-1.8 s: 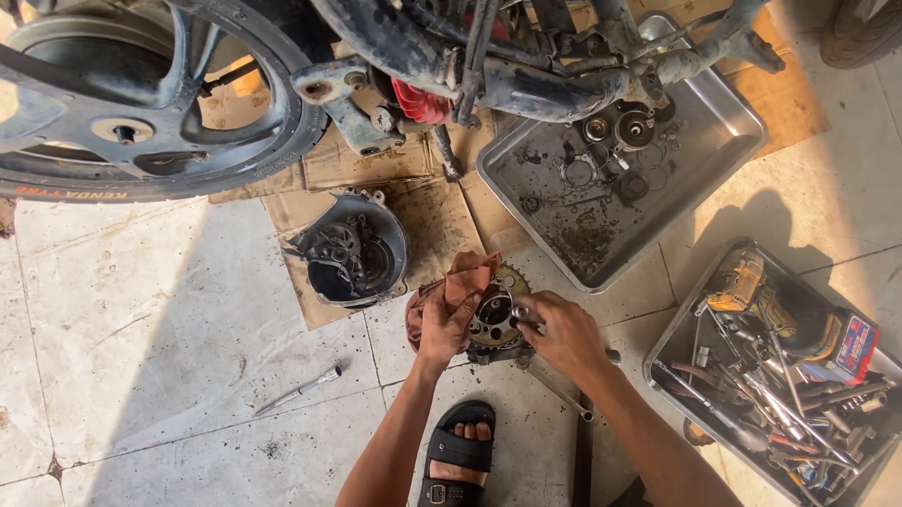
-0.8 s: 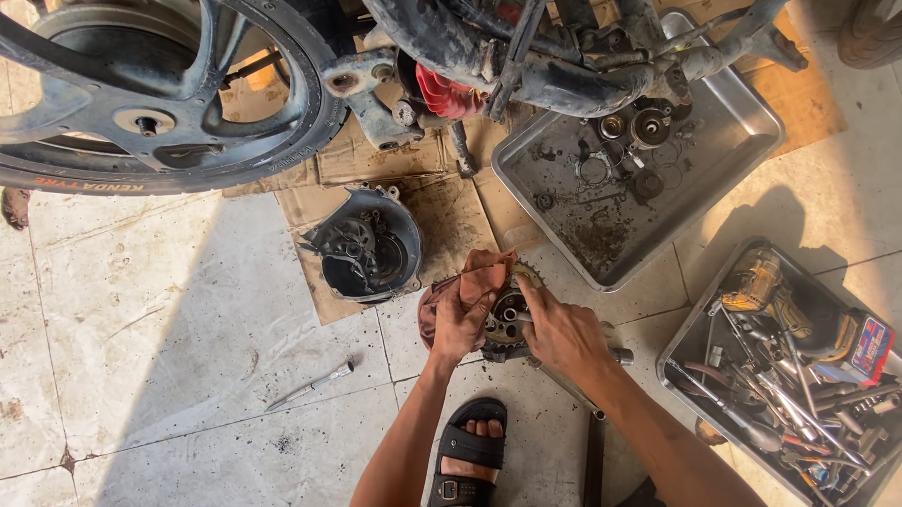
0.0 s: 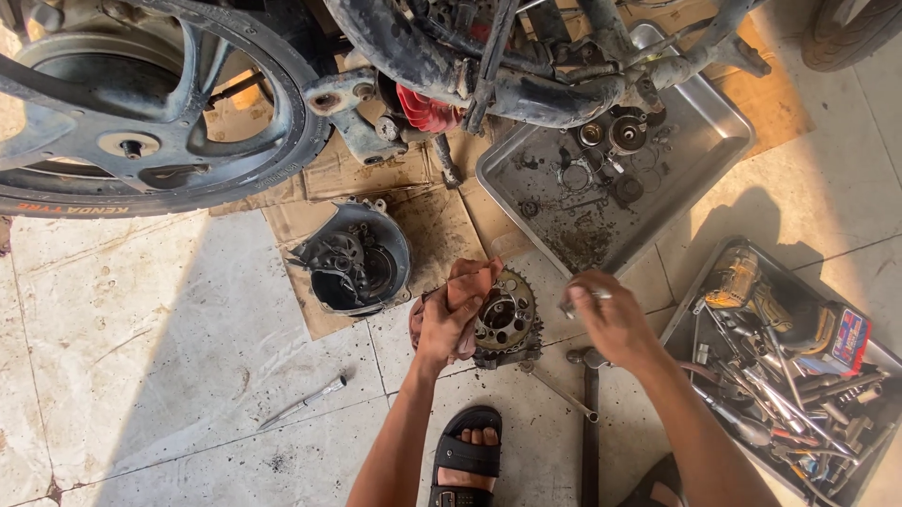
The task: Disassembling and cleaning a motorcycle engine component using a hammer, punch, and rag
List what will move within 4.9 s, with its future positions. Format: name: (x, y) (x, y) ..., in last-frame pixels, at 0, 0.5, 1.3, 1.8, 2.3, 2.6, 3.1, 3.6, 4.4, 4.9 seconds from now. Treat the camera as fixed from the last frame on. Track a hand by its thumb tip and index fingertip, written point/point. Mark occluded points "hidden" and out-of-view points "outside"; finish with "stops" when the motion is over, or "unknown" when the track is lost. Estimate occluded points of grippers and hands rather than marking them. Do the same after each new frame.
reddish-brown rag: (455, 297) (459, 304) (465, 309) (455, 324) (474, 325) (473, 314) (472, 314) (488, 310) stops
toothed sprocket with hub: (500, 314) (501, 311) (513, 325) (523, 334) (515, 355) (501, 342) (523, 326) (534, 333) stops
silver combination wrench: (585, 299) (571, 289) (558, 343) (520, 365) (539, 318) (567, 308) (583, 316) (601, 324) (593, 305) hidden
left hand: (485, 299)/(477, 301) (455, 289)/(451, 280) (490, 294)/(493, 299) (490, 306)/(487, 331) (515, 322)/(502, 353) (467, 303)/(467, 333) (481, 299)/(495, 331) (512, 295)/(509, 317) (507, 298)/(511, 324) (489, 302)/(499, 318)
right hand: (577, 287)/(567, 301) (584, 272)/(602, 267) (577, 366)/(585, 351) (528, 421)/(502, 398) (532, 275)/(538, 271) (587, 300)/(583, 294) (480, 354)/(467, 339) (640, 310)/(639, 286) (629, 276)/(628, 255) (490, 351)/(479, 326)

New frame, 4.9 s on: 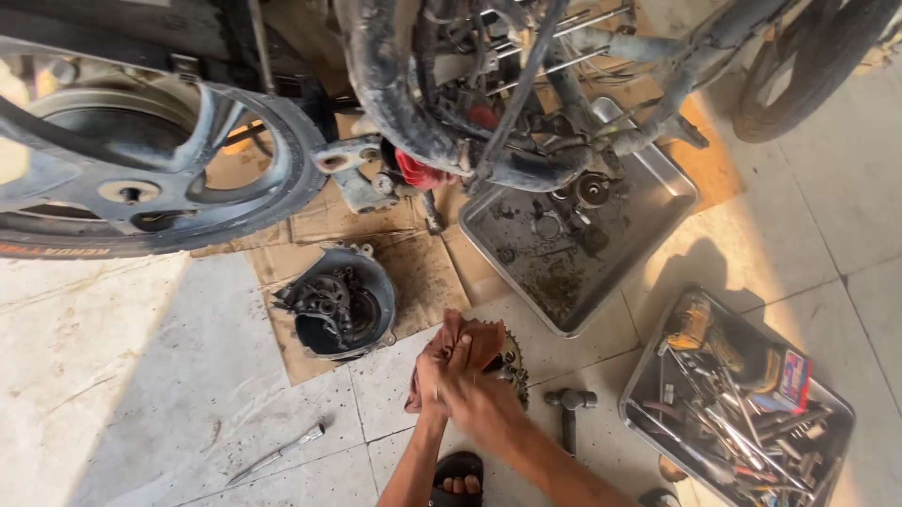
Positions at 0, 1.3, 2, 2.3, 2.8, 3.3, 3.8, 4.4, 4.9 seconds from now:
reddish-brown rag: (459, 349) (436, 348) (424, 353) (422, 357) (430, 356) (419, 358) (435, 351) (439, 345) (441, 345)
toothed sprocket with hub: (503, 369) (473, 360) (461, 362) (460, 372) (471, 370) (472, 356) (474, 342) (479, 366) (480, 365)
silver combination wrench: hidden hidden hidden (510, 334) (480, 332) (457, 336) (432, 339) (486, 325) (491, 316)
left hand: (455, 340)/(464, 355) (432, 338)/(435, 349) (427, 338)/(426, 368) (425, 338)/(426, 370) (428, 345)/(431, 350) (429, 342)/(434, 346) (440, 335)/(441, 359) stops
right hand: (455, 388)/(445, 363) (457, 420)/(440, 402) (442, 414)/(430, 392) (528, 296)/(528, 291) (470, 290)/(460, 271) (453, 356)/(441, 329) (488, 375)/(455, 362) (515, 311)/(493, 306) (514, 300)/(500, 292)

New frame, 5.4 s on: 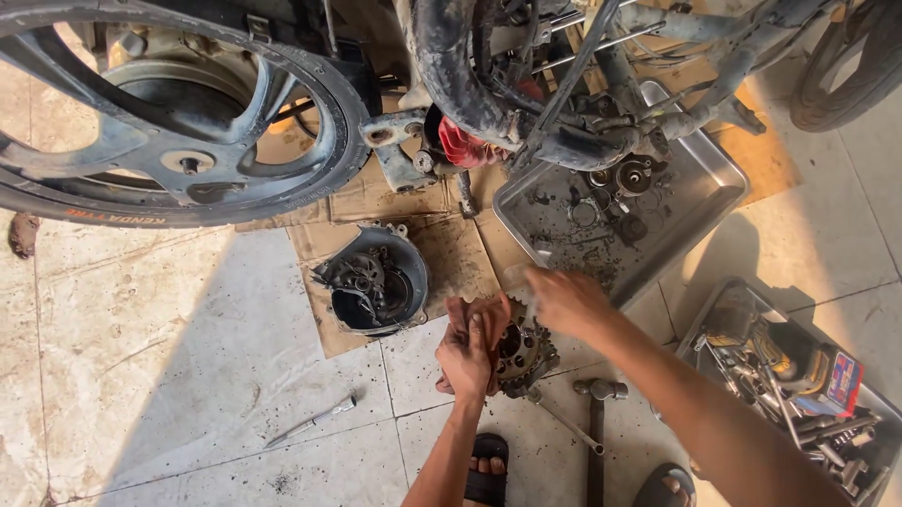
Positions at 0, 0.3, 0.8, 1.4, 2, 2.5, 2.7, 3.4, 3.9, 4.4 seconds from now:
toothed sprocket with hub: (516, 346) (517, 342) (516, 337) (516, 345) (520, 348) (521, 347) (523, 365) (527, 352) stops
silver combination wrench: (531, 310) (499, 356) (466, 344) (533, 305) (574, 353) (559, 362) (490, 325) (531, 307) (527, 359) (547, 371)
right hand: (551, 304)/(532, 290) (523, 398)/(495, 382) (517, 381)/(495, 371) (562, 301)/(544, 287) (625, 380)/(609, 379) (605, 408)/(584, 407) (559, 320)/(530, 299) (532, 278)/(517, 272) (528, 380)/(497, 366) (556, 437)/(542, 412)

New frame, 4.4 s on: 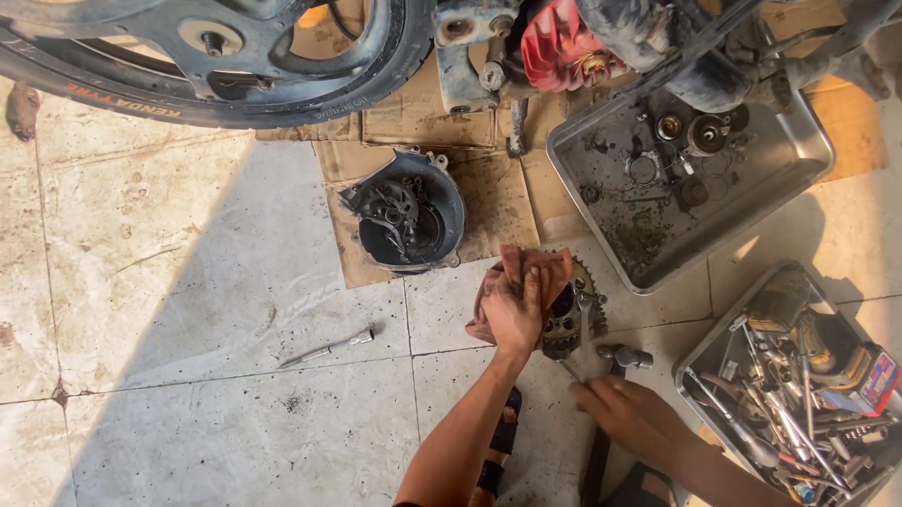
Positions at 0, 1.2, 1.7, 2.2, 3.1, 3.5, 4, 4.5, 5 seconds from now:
silver combination wrench: (585, 335) (600, 343) (599, 351) (606, 348) (636, 311) (627, 333) (604, 350) (562, 431) (562, 431)
right hand: (584, 402)/(574, 375) (582, 400)/(577, 380) (600, 406)/(597, 383) (629, 400)/(612, 376) (680, 282)/(679, 262) (674, 333)/(669, 321) (595, 415)/(580, 390) (593, 311)/(607, 296) (579, 300)/(586, 286)

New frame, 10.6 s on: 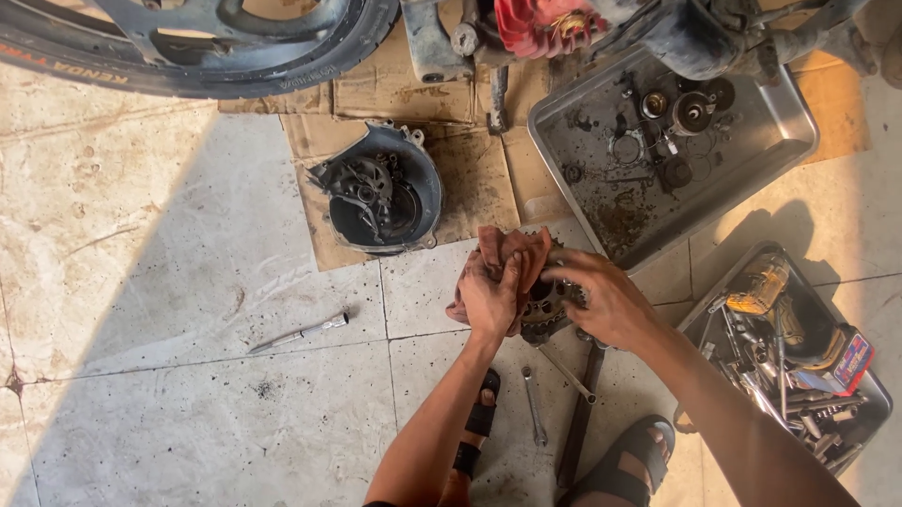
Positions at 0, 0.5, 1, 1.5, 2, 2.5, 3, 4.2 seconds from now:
right hand: (560, 298)/(552, 270) (566, 296)/(561, 285) (565, 292)/(572, 276) (567, 297)/(577, 278) (571, 295)/(562, 272) (577, 296)/(567, 285) (567, 293)/(576, 277) (593, 389)/(602, 377)

